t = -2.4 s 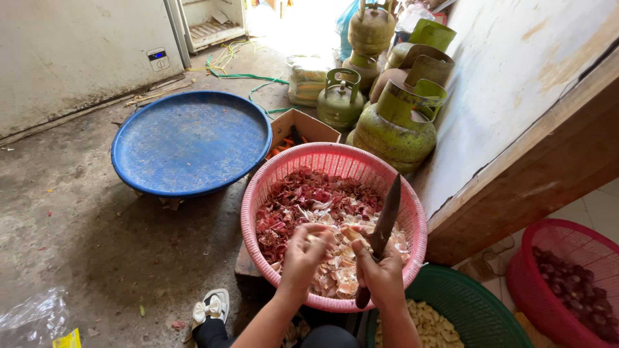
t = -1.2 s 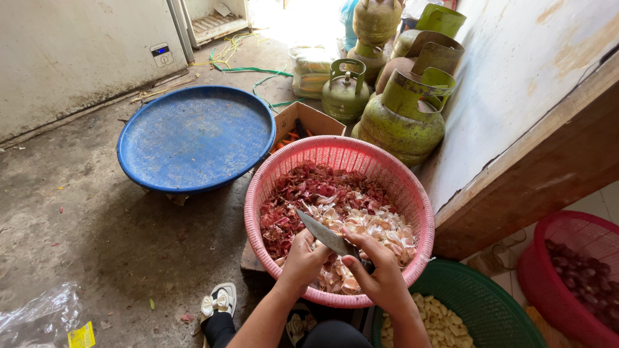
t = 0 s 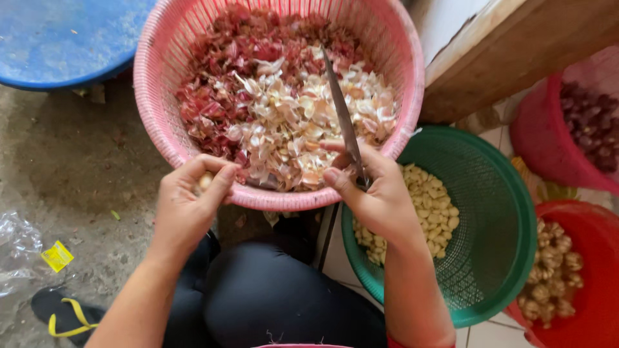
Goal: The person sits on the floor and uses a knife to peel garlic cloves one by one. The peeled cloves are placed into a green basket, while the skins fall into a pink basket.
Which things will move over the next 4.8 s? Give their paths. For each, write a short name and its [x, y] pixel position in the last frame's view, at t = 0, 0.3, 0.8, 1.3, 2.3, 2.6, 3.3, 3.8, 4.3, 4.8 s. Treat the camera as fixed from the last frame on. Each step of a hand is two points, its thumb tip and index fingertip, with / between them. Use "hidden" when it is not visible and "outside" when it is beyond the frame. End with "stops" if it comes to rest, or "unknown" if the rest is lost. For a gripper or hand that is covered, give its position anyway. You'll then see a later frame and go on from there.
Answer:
kitchen knife with dark handle: [350, 140] [310, 147] [125, 147] [170, 155] [203, 123] [234, 133] [308, 154] [371, 125] [311, 144] [275, 173]
handful of unpeeled garlic cloves: [205, 182] [262, 247] [169, 237] [177, 250] [201, 232] [228, 232] [284, 252] [291, 225] [251, 166] [251, 167]
garlic clove: hidden hidden hidden hidden hidden [316, 224] [339, 197] [319, 182] [286, 150] [283, 153]
left hand: [235, 170]/[240, 169] [288, 257]/[290, 237] [202, 233]/[200, 187] [212, 247]/[211, 220] [235, 230]/[231, 201] [262, 239]/[263, 215] [328, 265]/[332, 237] [329, 245]/[316, 214] [286, 165]/[279, 148] [284, 170]/[285, 150]
right hand: [327, 176]/[326, 146] [302, 191]/[272, 130] [292, 237]/[293, 239] [293, 203]/[295, 206] [297, 214]/[286, 214] [326, 231]/[320, 217] [359, 191]/[336, 180] [355, 149]/[345, 120] [333, 177]/[328, 139] [297, 196]/[295, 151]

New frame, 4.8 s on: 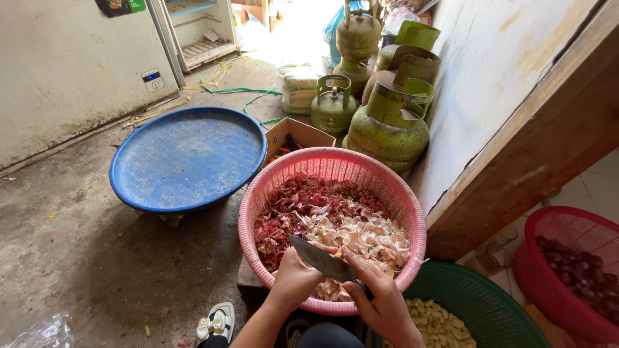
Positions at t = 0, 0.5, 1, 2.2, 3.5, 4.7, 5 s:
kitchen knife with dark handle: [332, 265] [332, 263] [352, 256] [361, 286] [358, 273] [396, 269] [470, 282]
handful of unpeeled garlic cloves: [313, 262] [312, 263] [312, 261] [313, 261] [311, 264] [325, 280] [313, 271]
garlic clove: [336, 254] [337, 258] [338, 261] [337, 255] [333, 257] [367, 283] [439, 303]
left hand: [336, 266]/[336, 253] [336, 268]/[337, 257] [336, 267]/[338, 254] [337, 265]/[339, 249] [331, 258]/[337, 255] [347, 281]/[351, 280] [328, 259]/[338, 264]
right hand: [346, 284]/[347, 251] [344, 282]/[345, 264] [368, 269]/[355, 270] [362, 272]/[363, 245] [373, 273]/[353, 279] [376, 283]/[375, 281] [446, 301]/[452, 284]

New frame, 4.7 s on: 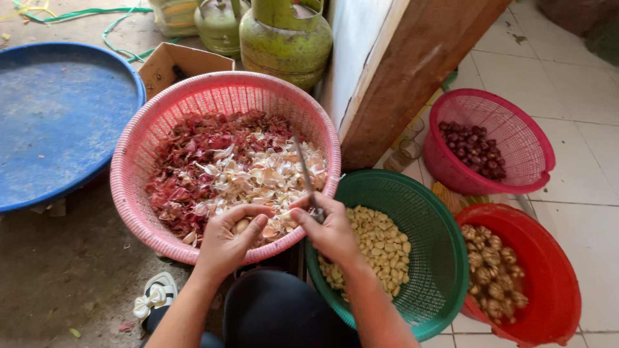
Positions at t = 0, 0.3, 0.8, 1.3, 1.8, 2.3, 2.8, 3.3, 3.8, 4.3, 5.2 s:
kitchen knife with dark handle: [310, 191] [379, 182] [239, 194] [261, 182] [285, 187] [239, 210] [238, 214] [240, 207] [259, 202] [288, 206] [263, 199]
handful of unpeeled garlic cloves: [241, 226] [224, 222] [226, 215] [230, 209] [234, 216] [224, 218] [225, 222] [227, 220] [232, 217] [232, 218] [223, 216]
garlic clove: [284, 215] [356, 209] hidden hidden hidden hidden hidden hidden hidden hidden hidden
garlic clove: hidden hidden hidden [236, 198] [253, 202] [245, 196] [249, 198] [251, 200] [254, 206] [255, 204] [248, 199]
left hand: [264, 220]/[269, 216] [237, 204]/[251, 205] [215, 197]/[225, 184] [218, 198]/[229, 189] [255, 208]/[256, 202] [242, 203]/[246, 191] [245, 207]/[248, 204] [250, 208]/[253, 205] [258, 208]/[257, 201] [259, 209]/[259, 198] [248, 202]/[246, 189]
right hand: [293, 212]/[292, 210] [361, 206]/[365, 189] [231, 231]/[241, 214] [245, 202]/[247, 200] [258, 211]/[262, 201] [258, 226]/[247, 193] [256, 231]/[245, 199] [255, 222]/[255, 207] [273, 211]/[265, 211] [283, 198]/[276, 186] [274, 207]/[259, 201]

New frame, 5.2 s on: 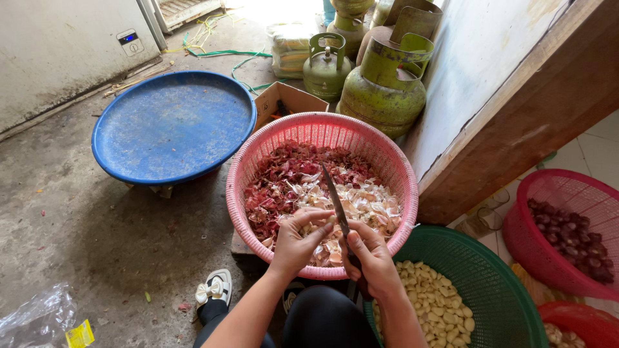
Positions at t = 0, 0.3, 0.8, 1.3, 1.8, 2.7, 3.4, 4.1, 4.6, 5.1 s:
kitchen knife with dark handle: [343, 224] [344, 225] [353, 224] [354, 215] [367, 212] [364, 227] [351, 212] [372, 205] [348, 214] [345, 222]
handful of unpeeled garlic cloves: [308, 229] [306, 227] [305, 228] [317, 235] [338, 245] [334, 232] [332, 228] [333, 221] [327, 227] [324, 238]
garlic clove: hidden hidden hidden hidden hidden hidden hidden [346, 209] [334, 221] [330, 231]
left hand: [331, 223]/[332, 212] [330, 223]/[330, 218] [325, 219]/[329, 217] [339, 234]/[336, 227] [358, 236]/[364, 242] [346, 233]/[351, 217] [334, 228]/[342, 206] [326, 229]/[341, 195] [339, 222]/[339, 220] [319, 213]/[325, 224]
right hand: [352, 234]/[338, 225] [354, 234]/[338, 227] [362, 227]/[348, 229] [369, 231]/[374, 224] [381, 225]/[378, 221] [348, 240]/[351, 224] [346, 228]/[349, 214] [356, 214]/[354, 203] [342, 229]/[342, 220] [325, 232]/[328, 224]

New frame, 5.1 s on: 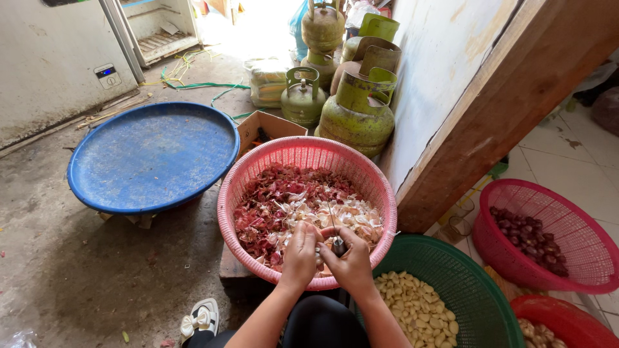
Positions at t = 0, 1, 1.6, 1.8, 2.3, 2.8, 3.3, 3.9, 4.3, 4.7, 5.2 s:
kitchen knife with dark handle: [336, 232] [359, 227] [354, 229] [353, 227] [324, 234] [323, 235] [328, 227] [350, 223] [328, 225] [324, 227] [331, 229]
handful of unpeeled garlic cloves: [317, 249] [314, 252] [313, 244] [310, 242] [306, 241] stops
garlic clove: [322, 243] [334, 235] [329, 232] [332, 229] [326, 230] [328, 233] [330, 236] [331, 239] [327, 233] stops
left hand: [310, 226]/[317, 237] [323, 238]/[329, 231] [324, 234]/[327, 237] [326, 236]/[329, 230] [319, 234]/[325, 231] [322, 235]/[324, 236] [326, 238]/[329, 235] [329, 243]/[331, 234] [326, 238]/[327, 226] stops
right hand: [319, 243]/[320, 235] [330, 238]/[337, 234] [332, 238]/[337, 234] [334, 238]/[338, 225] [333, 249]/[331, 223] [330, 248]/[331, 230] [339, 240]/[334, 236] [358, 232]/[346, 233] [339, 243]/[334, 225] [333, 244]/[327, 229] [340, 240]/[328, 227]

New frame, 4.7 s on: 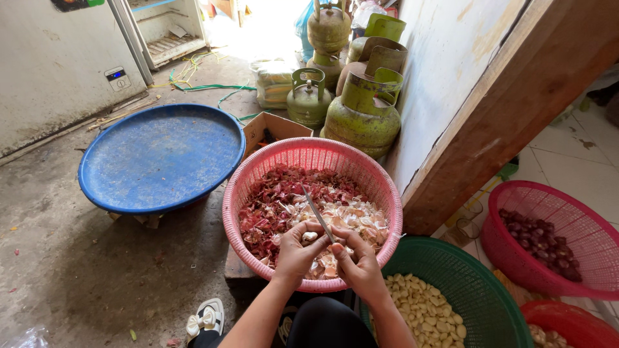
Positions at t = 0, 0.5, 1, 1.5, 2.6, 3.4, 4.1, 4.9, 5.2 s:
kitchen knife with dark handle: [327, 230] [334, 232] [339, 235] [341, 236] [389, 234] [349, 220] [349, 224] [355, 231] [332, 238]
handful of unpeeled garlic cloves: [309, 237] [311, 239] [306, 236] [311, 238] [348, 269] [325, 260] [324, 252] [318, 246] [311, 252]
garlic clove: hidden hidden hidden hidden hidden [337, 237] [331, 230] [334, 239] [322, 232]
left hand: [329, 235]/[327, 231] [331, 237]/[329, 231] [322, 229]/[324, 225] [328, 233]/[329, 236] [339, 238]/[361, 244] [330, 237]/[341, 234] [324, 230]/[336, 224] [332, 240]/[332, 238] [317, 229]/[321, 233]
right hand: [336, 247]/[330, 232] [343, 243]/[332, 230] [349, 241]/[334, 235] [351, 239]/[337, 237] [372, 244]/[382, 242] [337, 239]/[336, 244] [327, 246]/[331, 238] [336, 243]/[340, 235] [344, 251]/[336, 228]

